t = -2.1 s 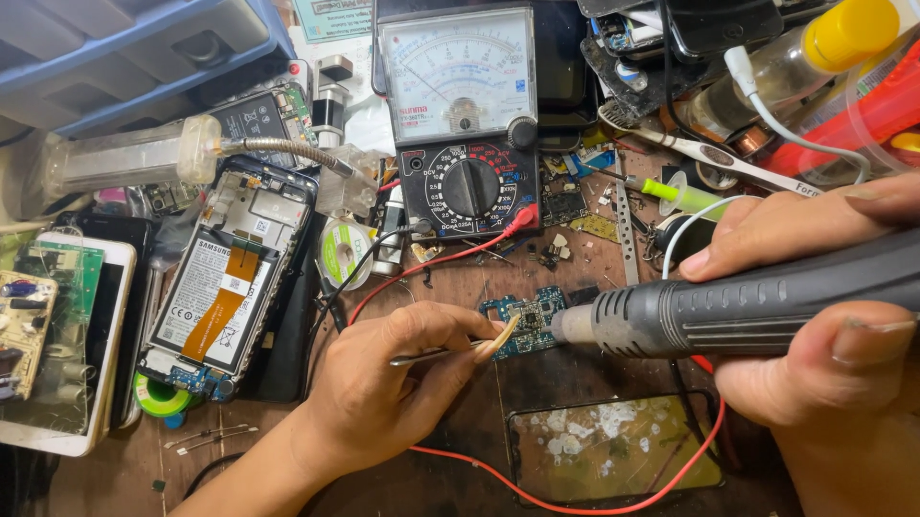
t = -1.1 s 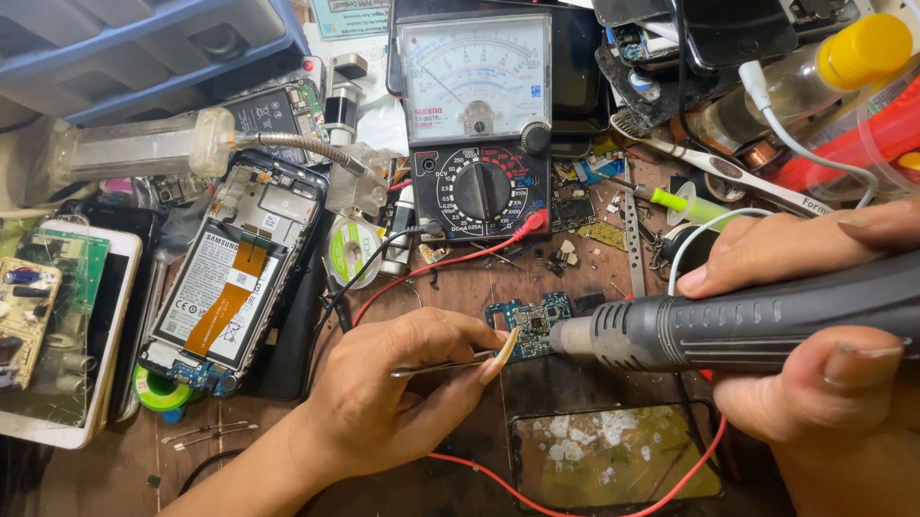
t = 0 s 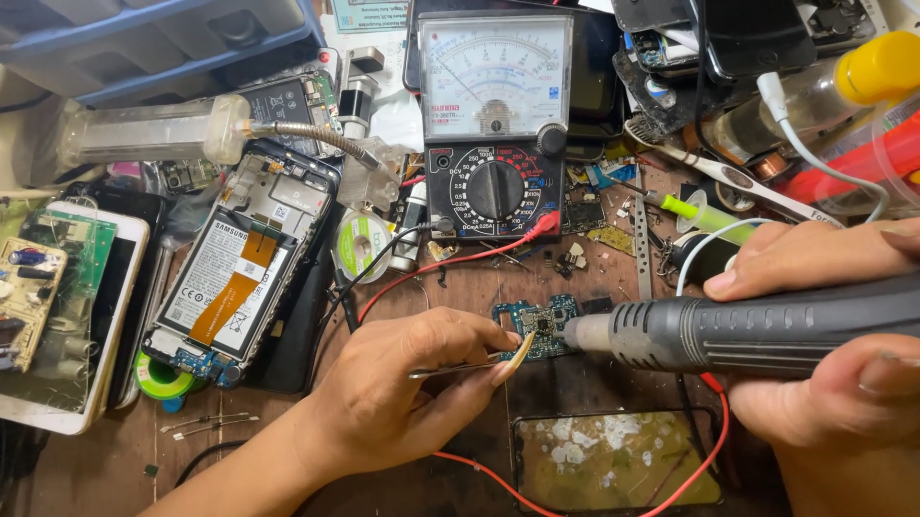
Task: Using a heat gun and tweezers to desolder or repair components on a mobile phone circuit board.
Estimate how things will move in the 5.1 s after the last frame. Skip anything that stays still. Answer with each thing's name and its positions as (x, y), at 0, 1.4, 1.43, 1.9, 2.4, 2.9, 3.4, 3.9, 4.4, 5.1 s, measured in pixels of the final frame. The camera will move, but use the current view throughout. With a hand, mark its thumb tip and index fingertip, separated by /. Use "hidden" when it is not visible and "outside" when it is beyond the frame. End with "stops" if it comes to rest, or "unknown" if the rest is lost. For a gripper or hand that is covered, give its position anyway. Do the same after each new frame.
right hand: (886, 376)/(814, 317) (906, 368)/(846, 241) (902, 368)/(840, 242) (907, 362)/(868, 236) (911, 364)/(873, 239) (911, 364)/(870, 240) (900, 361)/(874, 239) (901, 361)/(873, 241) (898, 365)/(868, 247) (905, 376)/(768, 315)

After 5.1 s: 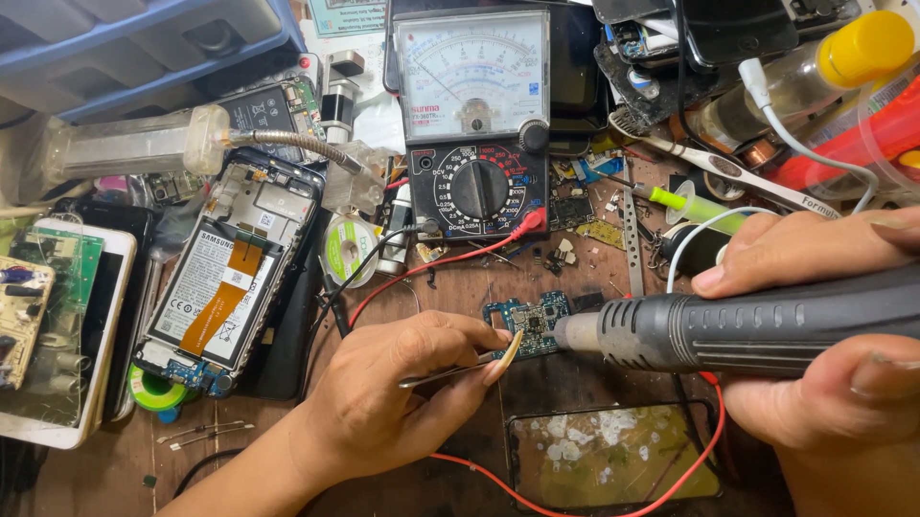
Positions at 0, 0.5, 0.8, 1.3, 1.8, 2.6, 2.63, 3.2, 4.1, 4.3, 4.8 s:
right hand: (886, 366)/(754, 307) (886, 372)/(762, 306) (876, 382)/(807, 335) (885, 368)/(748, 312) (887, 369)/(745, 312) (888, 367)/(742, 310) (891, 365)/(736, 309) (891, 365)/(789, 264) (886, 368)/(754, 306) (885, 364)/(747, 306) (889, 366)/(753, 301)

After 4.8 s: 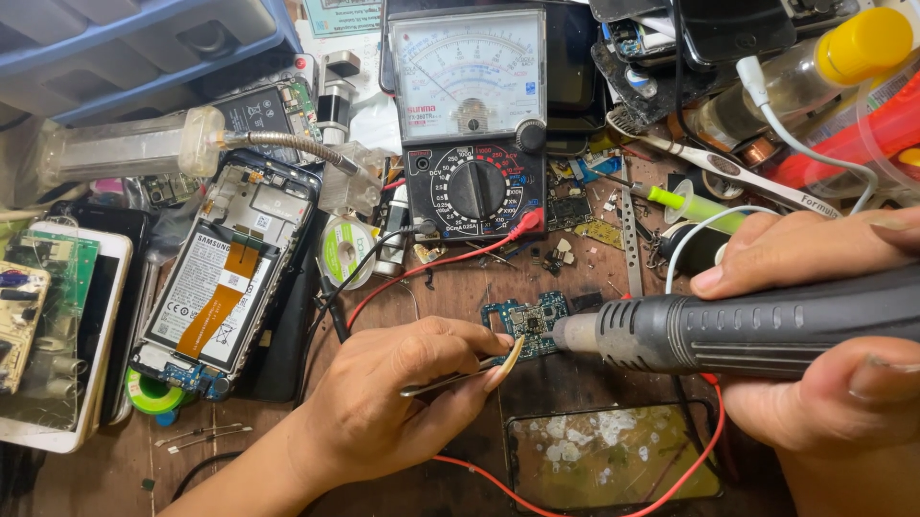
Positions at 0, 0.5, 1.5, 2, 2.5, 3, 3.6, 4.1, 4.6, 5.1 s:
right hand: (889, 366)/(752, 300) (885, 362)/(746, 301) (879, 366)/(745, 308) (881, 365)/(745, 306) (881, 363)/(744, 305) (882, 364)/(742, 309) (880, 365)/(776, 293) (880, 370)/(758, 306) (880, 363)/(745, 308) (882, 372)/(759, 314)

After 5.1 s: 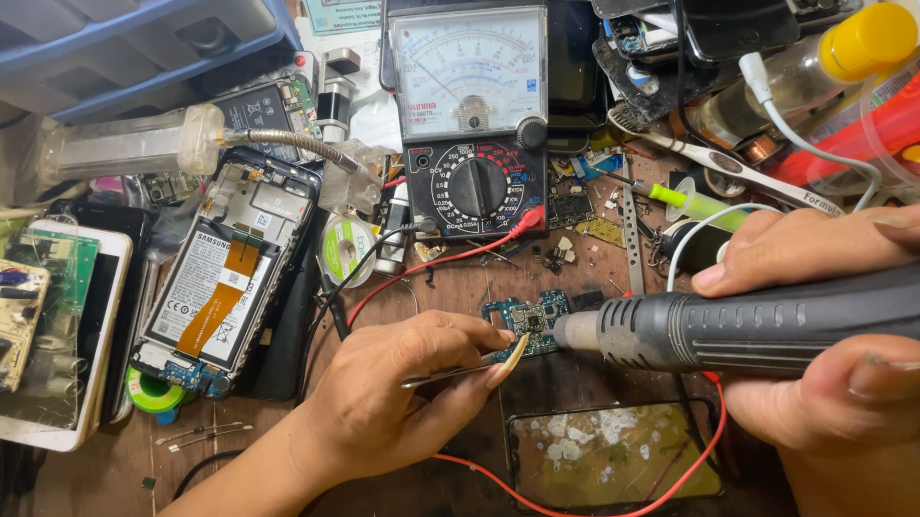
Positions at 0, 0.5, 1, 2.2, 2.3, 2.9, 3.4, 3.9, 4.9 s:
right hand: (886, 371)/(761, 312) (887, 368)/(750, 310) (889, 368)/(744, 307) (892, 363)/(823, 249) (894, 367)/(866, 227) (894, 367)/(862, 230) stops

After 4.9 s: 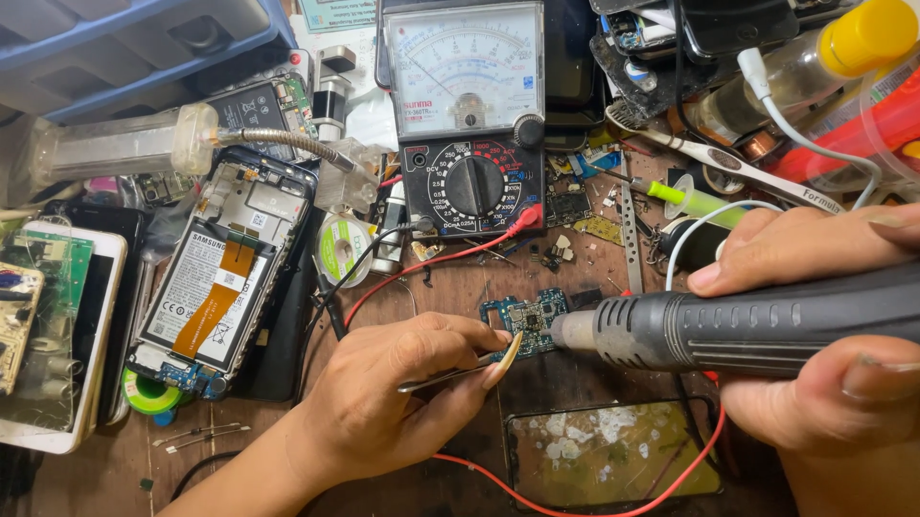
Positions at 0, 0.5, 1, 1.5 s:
right hand: (887, 363)/(855, 229) (893, 364)/(747, 301) stops

